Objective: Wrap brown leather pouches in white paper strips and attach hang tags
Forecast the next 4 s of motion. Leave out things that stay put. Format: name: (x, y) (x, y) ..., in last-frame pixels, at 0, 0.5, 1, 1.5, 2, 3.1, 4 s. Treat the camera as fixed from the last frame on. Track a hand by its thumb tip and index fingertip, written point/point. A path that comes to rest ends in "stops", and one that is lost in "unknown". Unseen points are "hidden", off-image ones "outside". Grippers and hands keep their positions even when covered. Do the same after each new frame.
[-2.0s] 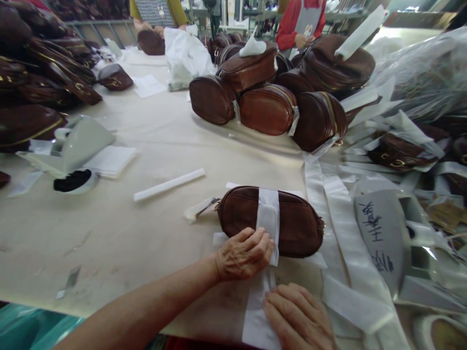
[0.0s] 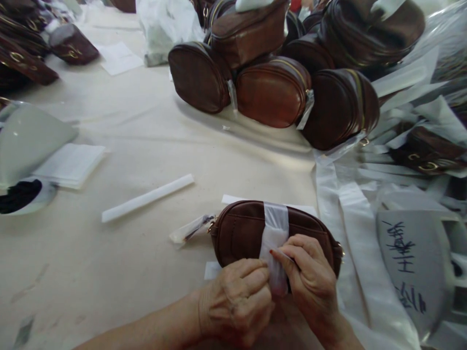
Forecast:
brown leather oval pouch: (276, 243) (279, 249) (280, 249) (282, 255) (275, 255) (272, 252) (271, 248)
white paper wrapping strip: (274, 243) (277, 233) (279, 235) (283, 246) (286, 249) (275, 244) (275, 242)
left hand: (272, 307)/(270, 308) (277, 293)/(285, 280) (278, 287)/(287, 265) (275, 283)/(284, 266) (281, 285)/(290, 271) (274, 282)/(281, 267) (270, 284)/(278, 271)
right hand: (281, 250)/(277, 258) (283, 248)/(281, 256) (288, 247)/(285, 255) (412, 313)/(425, 300) outside outside (280, 196)/(279, 193)

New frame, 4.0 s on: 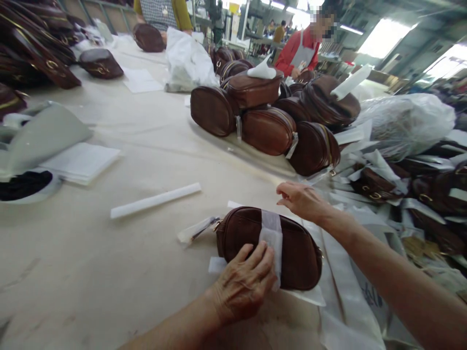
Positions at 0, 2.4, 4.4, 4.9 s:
brown leather oval pouch: (269, 248) (275, 260) (275, 260) (238, 219)
white paper wrapping strip: (271, 243) (270, 255) (270, 255) (267, 245)
right hand: (274, 207)/(274, 205) outside (242, 346)/(234, 322) unknown

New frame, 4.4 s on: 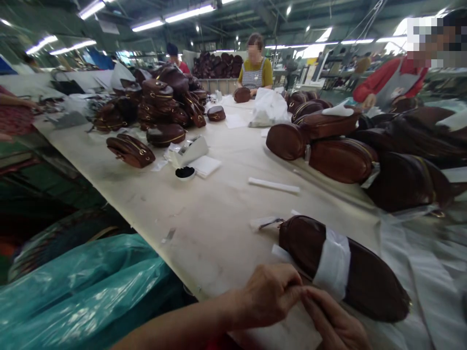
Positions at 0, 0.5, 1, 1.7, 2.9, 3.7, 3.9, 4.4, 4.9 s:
brown leather oval pouch: (339, 266) (298, 230) (313, 246) (327, 259) (327, 258) (324, 258) (322, 256) (319, 253) (317, 254)
white paper wrapping strip: (333, 263) (329, 255) (325, 248) (331, 260) (324, 256) (319, 253) (316, 250) (311, 246) (306, 245)
brown hang tag with string: hidden hidden (331, 247) (317, 234) (318, 229) (315, 228) (313, 227) (313, 228) (312, 232)
left hand: (300, 286)/(298, 292) (283, 234)/(284, 230) (277, 225)/(286, 224) (276, 226)/(282, 217) (272, 228)/(277, 232) (274, 227)/(283, 225) (275, 227)/(283, 223) (274, 232)/(279, 228) (274, 230)/(277, 226)

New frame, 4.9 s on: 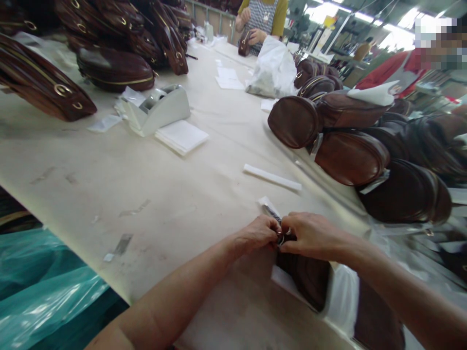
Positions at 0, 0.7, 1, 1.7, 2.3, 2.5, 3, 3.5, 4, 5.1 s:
white paper wrapping strip: (341, 298) (341, 306) stops
brown hang tag with string: (327, 256) (323, 263) (323, 260) (314, 254) (306, 250) (303, 249) (297, 247) (290, 223) (284, 212) (277, 220)
left hand: (274, 242)/(280, 238) (279, 240)/(282, 232) (286, 227)/(282, 231) (276, 210)/(271, 217) (278, 228)/(276, 225) (277, 225)/(272, 227) (282, 213)/(276, 219) (274, 217)/(277, 210) (283, 215)/(280, 209) (274, 216)/(270, 213)
right hand: (282, 246)/(282, 238) (283, 224)/(288, 236) (280, 219)/(285, 230) (279, 226)/(278, 235) (282, 219)/(279, 225) (282, 220)/(277, 222) (296, 242)/(289, 239) (291, 220)/(286, 218) (274, 214)/(279, 216) (291, 211)/(282, 206)

